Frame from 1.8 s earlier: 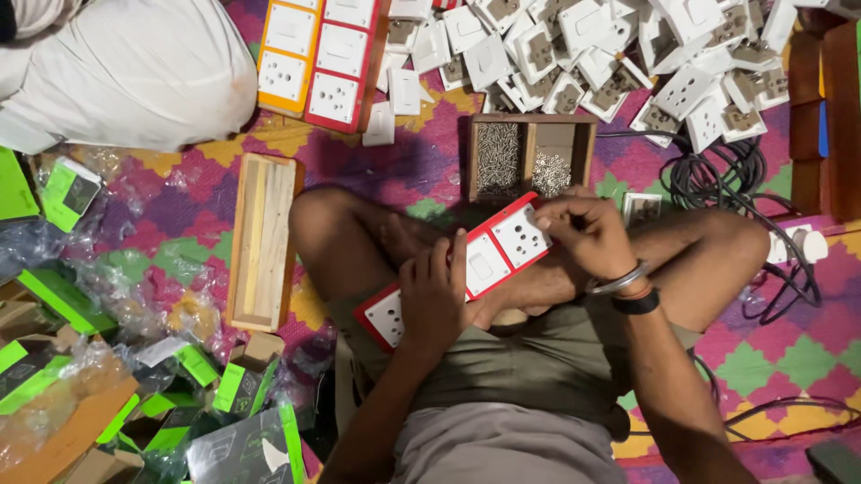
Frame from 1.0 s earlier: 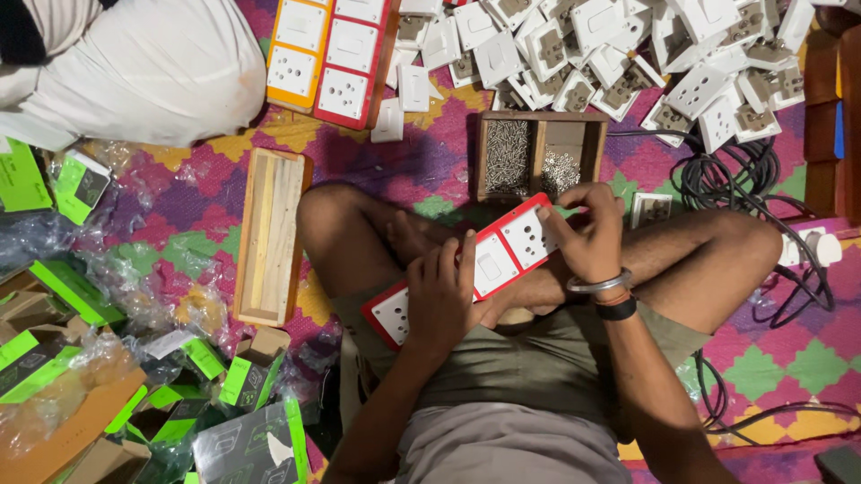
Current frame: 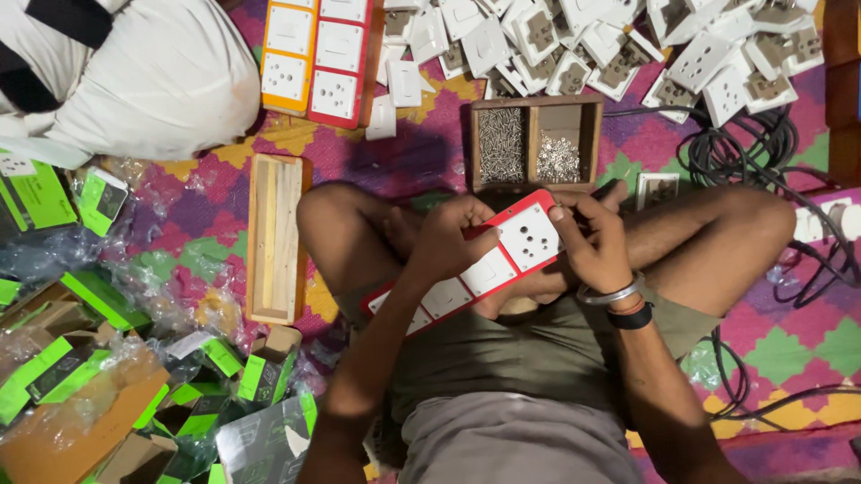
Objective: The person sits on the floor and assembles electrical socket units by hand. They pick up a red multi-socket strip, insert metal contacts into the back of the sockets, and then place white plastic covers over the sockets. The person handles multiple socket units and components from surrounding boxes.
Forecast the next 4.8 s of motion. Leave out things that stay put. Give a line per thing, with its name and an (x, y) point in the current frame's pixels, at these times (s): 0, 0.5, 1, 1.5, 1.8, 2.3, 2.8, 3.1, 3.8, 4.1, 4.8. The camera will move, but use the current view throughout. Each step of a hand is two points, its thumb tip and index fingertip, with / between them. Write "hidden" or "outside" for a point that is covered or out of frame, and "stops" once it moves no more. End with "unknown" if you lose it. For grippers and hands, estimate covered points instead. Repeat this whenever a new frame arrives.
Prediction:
red socket panel with white switches: (465, 268) (469, 265) (478, 268) (457, 293) (447, 297) (445, 296) (450, 286) stops
left hand: (498, 233)/(490, 224) (503, 277)/(509, 203) (516, 302)/(536, 202) (440, 262)/(497, 271) (423, 258)/(484, 270) (424, 257)/(481, 284) (427, 248)/(493, 259) (434, 248)/(491, 261) (438, 241)/(497, 251) (429, 240)/(487, 252) (427, 239)/(484, 254)
right hand: (555, 212)/(550, 199) (561, 213)/(553, 199) (562, 210)/(550, 196) (565, 157)/(573, 158) (550, 183)/(543, 167) (547, 188)/(542, 177) (547, 177)/(548, 175) (531, 205)/(528, 205) (514, 208)/(514, 210) (513, 211)/(513, 200) (509, 211)/(513, 198)

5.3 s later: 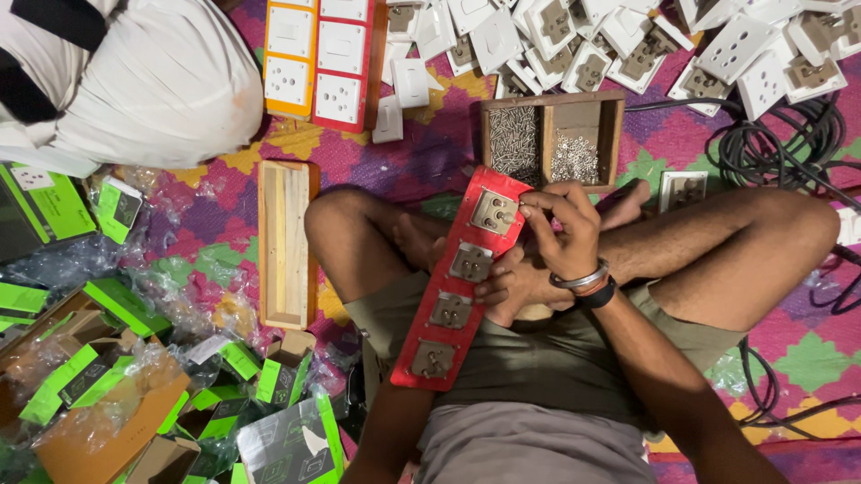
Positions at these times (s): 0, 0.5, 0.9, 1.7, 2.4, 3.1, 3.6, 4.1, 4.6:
red socket panel with white switches: (461, 282) (460, 283) (459, 282) (458, 283) (459, 284) (454, 284) (457, 289) (468, 286) (476, 296)
left hand: (440, 240)/(501, 256) (442, 243)/(502, 261) (442, 244)/(495, 265) (438, 241)/(503, 253) (438, 242)/(500, 256) (429, 243)/(487, 254) (443, 243)/(498, 265) (443, 260)/(502, 275) (457, 285)/(498, 264)
right hand: (526, 209)/(528, 196) (528, 207)/(527, 198) (526, 208)/(531, 198) (522, 212)/(529, 203) (525, 214)/(528, 198) (528, 228)/(526, 197) (531, 230)/(535, 222) (539, 195)/(529, 196) (542, 200)/(532, 205)

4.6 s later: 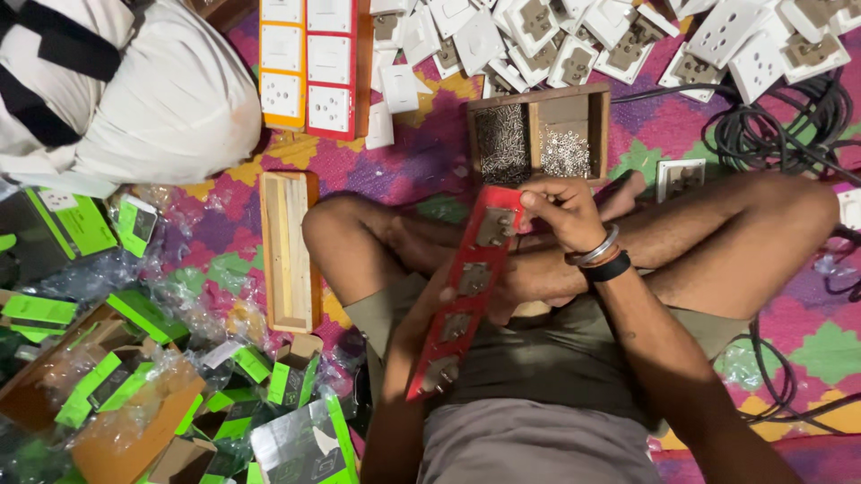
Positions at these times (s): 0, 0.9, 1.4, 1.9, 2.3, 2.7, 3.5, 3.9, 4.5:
red socket panel with white switches: (465, 296) (454, 290) (454, 281) (455, 274) (459, 271) (457, 271) (450, 268) (451, 273) (459, 271)
left hand: (443, 285)/(485, 263) (433, 274)/(490, 261) (433, 267)/(488, 256) (428, 252)/(482, 240) (433, 256)/(483, 238) (435, 259)/(482, 237) (431, 257)/(475, 227) (431, 258)/(471, 223) (457, 266)/(480, 225)
right hand: (526, 198)/(517, 204) (556, 169)/(558, 161) (552, 178)/(548, 165) (511, 222)/(507, 221) (505, 222)/(501, 222) (501, 224)/(501, 224) (505, 240)/(497, 216) (509, 245)/(494, 230) (541, 193)/(527, 191)

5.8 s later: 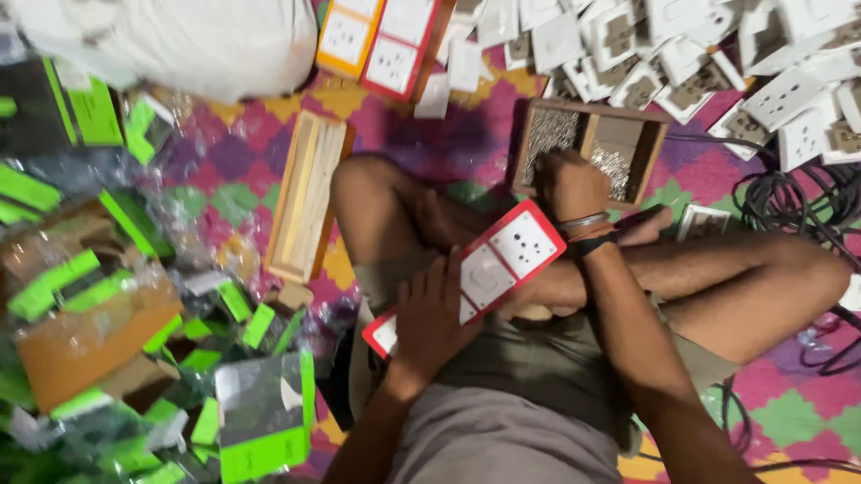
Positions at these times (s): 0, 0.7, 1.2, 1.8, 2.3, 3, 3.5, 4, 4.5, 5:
red socket panel with white switches: (465, 281) (477, 288) (481, 294) (482, 301) (481, 300) (482, 297) (485, 300) (480, 288) (486, 296) (491, 298)
left hand: (479, 315)/(451, 246) (482, 319)/(485, 251) (485, 319)/(493, 256) (485, 324)/(493, 260) (484, 322)/(490, 257) (490, 328)/(484, 257) (492, 329)/(493, 269) (494, 325)/(473, 263) (477, 290)/(477, 265) (471, 295)/(477, 273)
right hand: (539, 169)/(543, 167) (540, 269)/(533, 261) (542, 277)/(532, 268) (564, 198)/(566, 195) (555, 174)/(556, 170) (501, 290)/(498, 279) (503, 281)/(509, 264) (581, 244)/(592, 236) (593, 267)/(594, 256) (600, 276)/(596, 264)

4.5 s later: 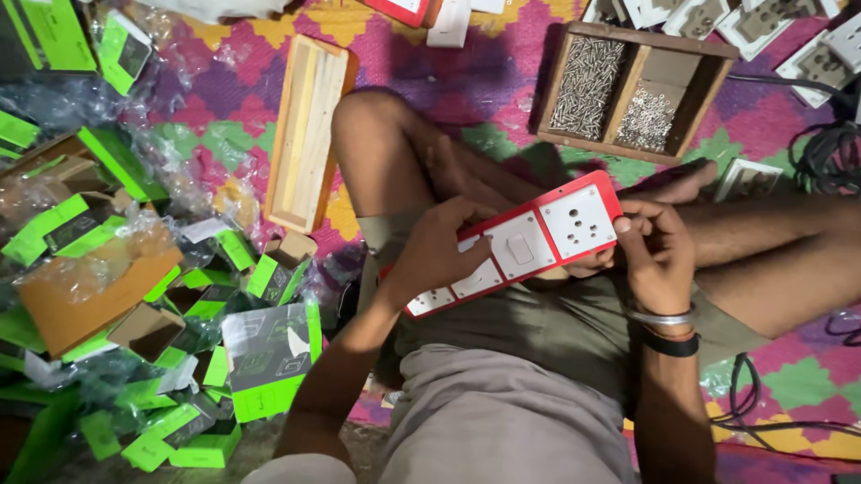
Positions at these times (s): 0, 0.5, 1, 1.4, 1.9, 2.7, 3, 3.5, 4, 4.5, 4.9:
red socket panel with white switches: (498, 249) (503, 252) (503, 247) (520, 239) (544, 234) (500, 200) (509, 194) (517, 185) (524, 182) stops
left hand: (488, 243)/(490, 215) (481, 247)/(489, 223) (497, 262)/(512, 211) (509, 312)/(529, 191) (544, 307)/(544, 171) (445, 213)/(509, 228) (456, 198)/(516, 227) (461, 185)/(523, 215) (470, 187)/(533, 210) stops
right hand: (619, 220)/(621, 208) (627, 232)/(624, 218) (620, 224)/(615, 205) (636, 191)/(624, 175) (645, 132)/(624, 134) (650, 123)/(656, 116) (626, 133)/(627, 127) (633, 126)/(641, 119) (582, 161)/(577, 166) (575, 160)/(573, 164) (575, 158)/(574, 163)

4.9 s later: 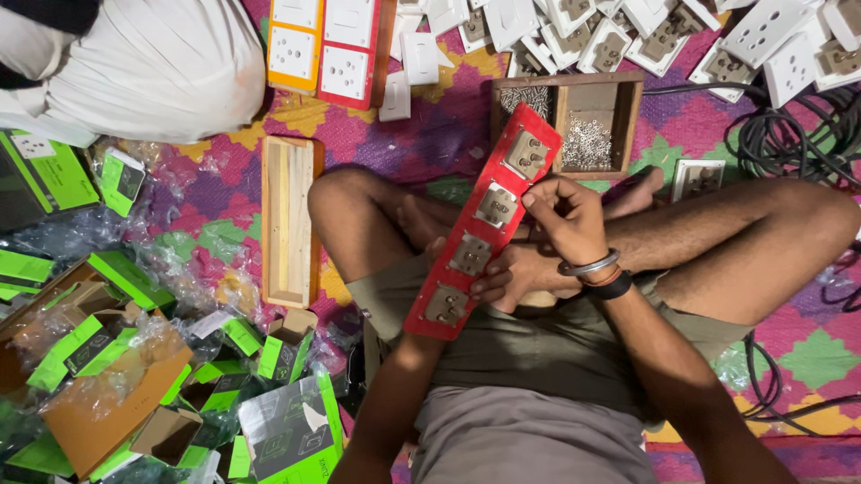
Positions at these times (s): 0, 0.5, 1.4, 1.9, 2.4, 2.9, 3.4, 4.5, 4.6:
red socket panel with white switches: (483, 226) (469, 221) (467, 219) (468, 220) (459, 220) (470, 222) (465, 221) (464, 218) (472, 224)
left hand: (438, 237)/(497, 250) (423, 221)/(490, 236) (418, 231)/(487, 234) (421, 232)/(486, 238) (410, 228)/(478, 228) (423, 225)/(489, 244) (418, 235)/(479, 231) (414, 225)/(483, 232) (421, 229)/(488, 237)
right hand: (528, 197)/(530, 201) (533, 220)/(518, 204) (525, 237)/(511, 204) (526, 231)/(517, 189) (518, 238)/(516, 188) (511, 236)/(510, 180) (516, 237)/(511, 184) (511, 242)/(505, 199) (521, 218)/(522, 193)

